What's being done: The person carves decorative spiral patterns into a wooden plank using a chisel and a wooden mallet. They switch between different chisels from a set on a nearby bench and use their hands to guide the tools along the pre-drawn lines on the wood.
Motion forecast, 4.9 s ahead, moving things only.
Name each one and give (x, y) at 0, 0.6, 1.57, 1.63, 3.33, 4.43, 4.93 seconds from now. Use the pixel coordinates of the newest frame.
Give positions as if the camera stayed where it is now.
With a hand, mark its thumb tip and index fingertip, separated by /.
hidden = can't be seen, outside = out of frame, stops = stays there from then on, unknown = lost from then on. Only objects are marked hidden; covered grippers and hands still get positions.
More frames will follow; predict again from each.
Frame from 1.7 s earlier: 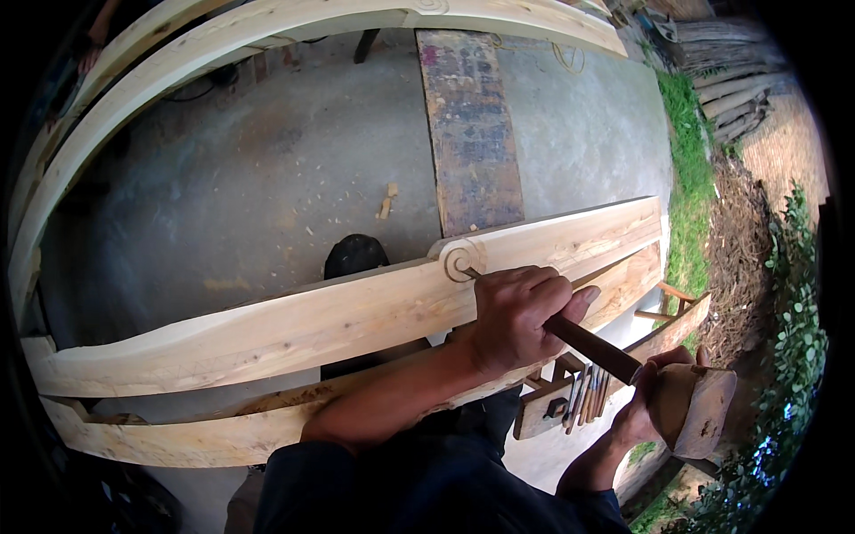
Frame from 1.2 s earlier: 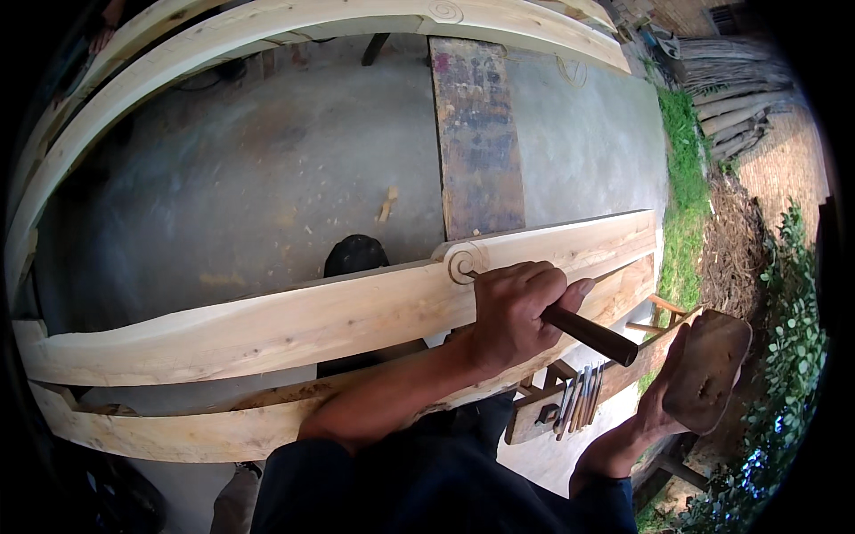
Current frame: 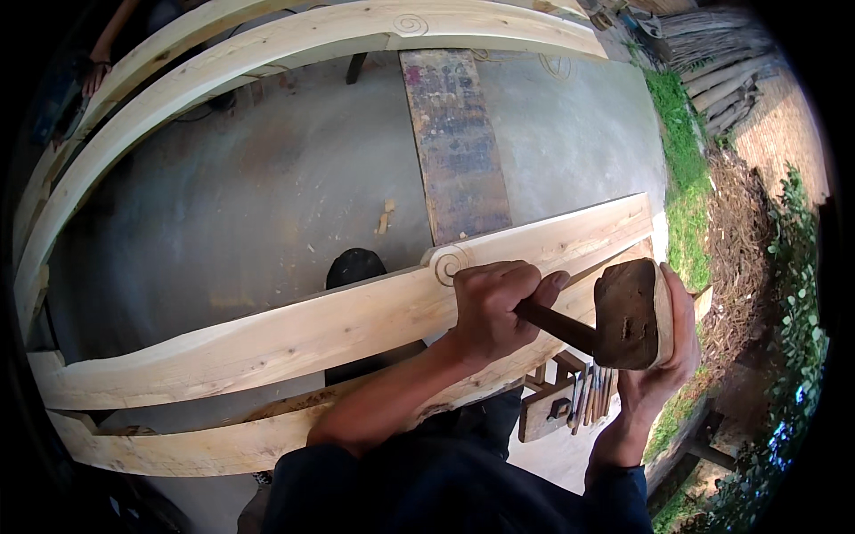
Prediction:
wooden mallet: (633, 318) (575, 274) (581, 296) (581, 296) (581, 296) (581, 296) (575, 281)
dark-handled chisel with flared blade: (537, 314) (473, 364) (589, 390) (586, 389) (593, 401) (593, 401) hidden
chisel with light brown handle: hidden hidden (602, 383) (602, 383) (587, 443) (505, 404) (340, 231)
left hand: (553, 275)/(512, 306) (506, 360)/(472, 359) (499, 395)/(515, 392) (491, 394)/(506, 392) (485, 385)/(502, 383) (471, 370)/(493, 359) (398, 247)/(394, 238)
right hand: (617, 316)/(661, 270) (567, 295)/(604, 272) (579, 412)/(586, 404) (579, 410)/(585, 402) (583, 445)/(580, 446) (525, 410)/(523, 388) (560, 306)/(598, 273)

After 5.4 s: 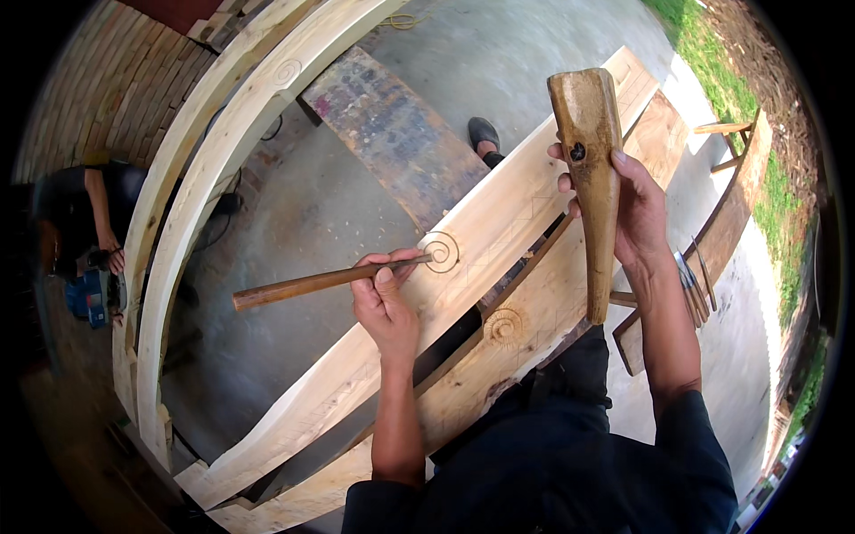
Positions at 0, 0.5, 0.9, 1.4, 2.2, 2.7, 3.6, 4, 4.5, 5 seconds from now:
wooden mallet: (593, 174) (408, 181) (244, 243) (384, 205) (439, 236) (426, 259) (467, 247) (476, 225) (452, 211) (445, 123)
chisel with light brown handle: (334, 279) (331, 275) hidden hidden (344, 325) (340, 338) (310, 315) (324, 275) (324, 252) (360, 239)
left hand: (381, 266)/(385, 257) (385, 264)/(389, 256) (411, 270)/(406, 268) (426, 264)/(400, 255) (400, 285)/(387, 275) (422, 287)/(397, 280) (389, 279)/(370, 270) (389, 266)/(373, 254) (398, 260)/(393, 252) (412, 252)/(409, 241)
right hand: (604, 154)/(566, 138) (418, 230)/(399, 133) (241, 267)/(216, 186) (312, 259)/(291, 215) (420, 231)/(401, 205) (398, 285)/(352, 244) (495, 230)/(428, 182) (513, 222)/(447, 162) (496, 197)/(418, 143) (420, 106)/(375, 89)

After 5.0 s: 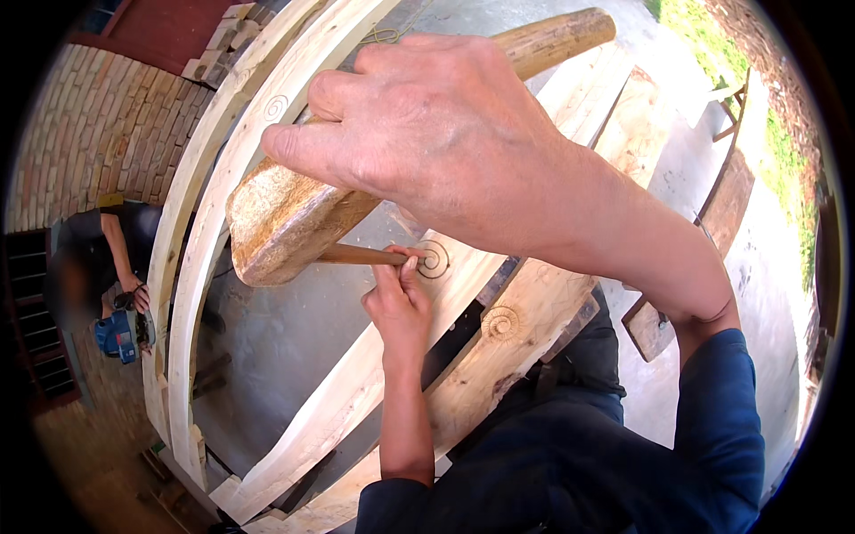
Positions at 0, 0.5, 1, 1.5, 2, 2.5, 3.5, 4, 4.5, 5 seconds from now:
wooden mallet: (381, 154) (406, 175) (471, 173) (368, 126) (390, 126) (491, 156) (499, 145) (447, 127) (453, 154) (479, 164)
chisel with light brown handle: (358, 255) (337, 290) (334, 258) (367, 240) (368, 243) (362, 233) (364, 224) (389, 230) (398, 236) (338, 235)
left hand: (407, 261)/(402, 252) (394, 267)/(385, 264) (395, 255)/(391, 251) (412, 253)/(408, 243) (412, 254)/(410, 250) (408, 251)/(406, 249) (410, 248)/(411, 241) (419, 253)/(421, 244) (420, 252)/(417, 244) (397, 247)/(398, 243)
right hand: (360, 142)/(320, 136) (448, 158)/(373, 119) (502, 171)/(445, 119) (409, 117)/(364, 50) (418, 112)/(363, 82) (508, 155)/(471, 91) (512, 150)/(493, 83) (492, 120)/(425, 52) (500, 146)/(422, 79) (505, 160)/(471, 97)

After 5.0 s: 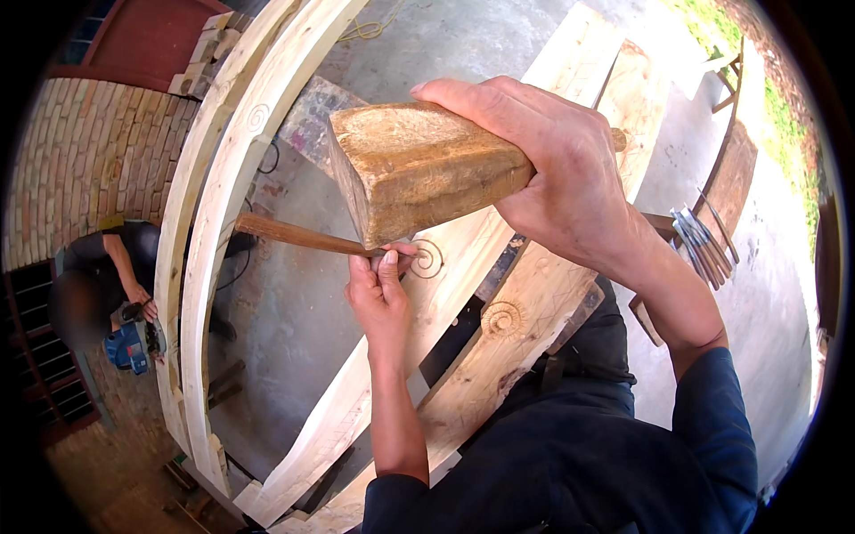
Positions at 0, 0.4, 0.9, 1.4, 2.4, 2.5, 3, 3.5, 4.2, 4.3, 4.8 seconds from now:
wooden mallet: (454, 163) (452, 164) (384, 74) (405, 121) (589, 157) stops
chisel with light brown handle: (327, 243) (344, 234) (360, 234) (322, 252) (594, 353) (595, 350) (723, 225) (713, 242) stops
narrow dark-handled chisel: (721, 228) (721, 228) (721, 228) (721, 228) (721, 228) (721, 228) (721, 228) (721, 228) (728, 239) (730, 267) (708, 318)
left hand: (388, 250)/(388, 246) (399, 251)/(400, 246) (405, 253)/(405, 246) (377, 257)/(377, 253) (543, 340)/(563, 328) (553, 338)/(571, 325) (517, 333)/(520, 322) (516, 333)/(522, 322) stops
right hand: (483, 155)/(433, 94) (490, 155)/(429, 96) (432, 112)/(360, 74) (450, 105)/(386, 53) (585, 363)/(577, 346) (592, 356)/(584, 342) (708, 227)/(710, 219) (711, 224)/(712, 220) (728, 254)/(728, 239) (721, 280)/(720, 262) (713, 322)/(708, 319)

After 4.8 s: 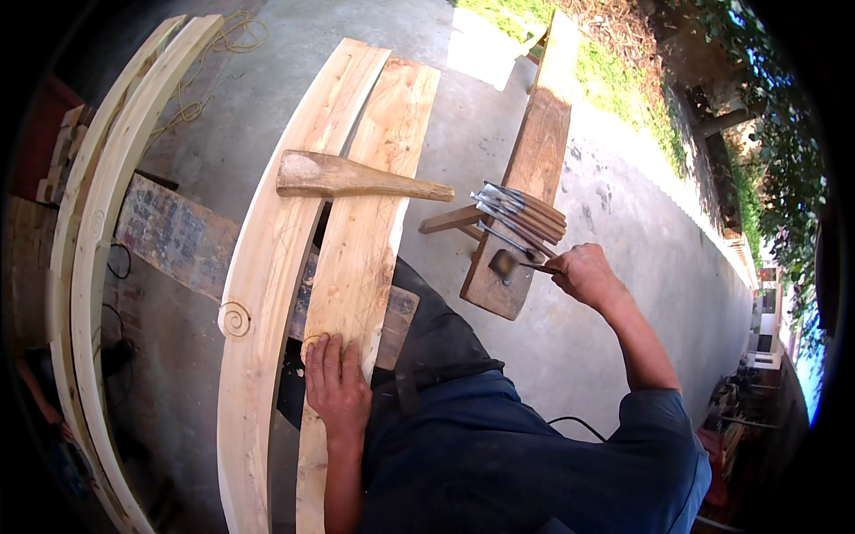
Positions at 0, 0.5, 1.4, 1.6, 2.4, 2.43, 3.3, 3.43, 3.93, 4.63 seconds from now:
wooden mallet: (353, 179) (353, 179) (337, 175) (355, 157) (309, 153) stops
narrow dark-handled chisel: (550, 271) (558, 272) (349, 293) (324, 245) (270, 210) (269, 210) (262, 211) (261, 213) (261, 209) (244, 206)
left hand: (350, 360)/(352, 345) (351, 359)/(354, 344) (343, 316)/(331, 278) (323, 260)/(308, 240) (281, 219)/(260, 212) (281, 219)/(261, 213) (276, 213)/(253, 211) (274, 213)/(251, 211) (273, 208)/(248, 203) (255, 217)/(230, 199)
right hand: (560, 273)/(553, 272) (556, 272)/(558, 277) (371, 197)/(343, 145) (387, 173)/(358, 129) (293, 182)/(281, 171) (291, 183)/(278, 173) (286, 174)/(268, 175) (282, 174)/(264, 176) (282, 169)/(267, 173) (260, 163)/(246, 170)

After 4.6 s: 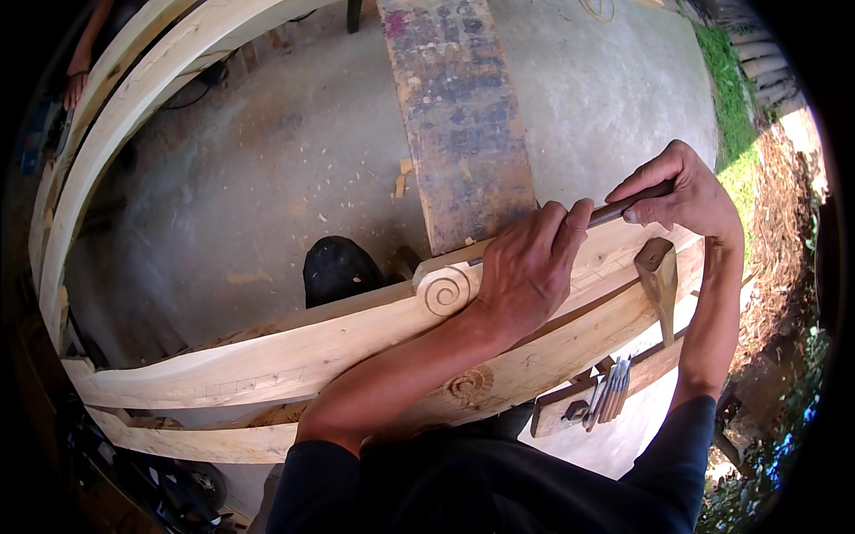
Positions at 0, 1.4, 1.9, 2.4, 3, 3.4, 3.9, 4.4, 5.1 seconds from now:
narrow dark-handled chisel: (581, 222) (571, 203) (565, 198) (591, 255) (586, 252) (588, 239) (578, 219) (567, 202) (554, 191)
left hand: (571, 238)/(587, 204) (552, 230)/(572, 180) (544, 223)/(560, 176) (570, 264)/(599, 226) (588, 264)/(600, 228) (586, 252)/(597, 218) (575, 231)/(589, 198) (562, 215)/(573, 183) (545, 213)/(553, 168)
right hand: (629, 217)/(614, 199) (621, 190)/(604, 174) (613, 184)/(593, 167) (642, 254)/(628, 224) (634, 260)/(625, 235) (631, 240)/(622, 222) (625, 209)/(613, 198) (614, 186)/(601, 175) (596, 166)/(582, 157)

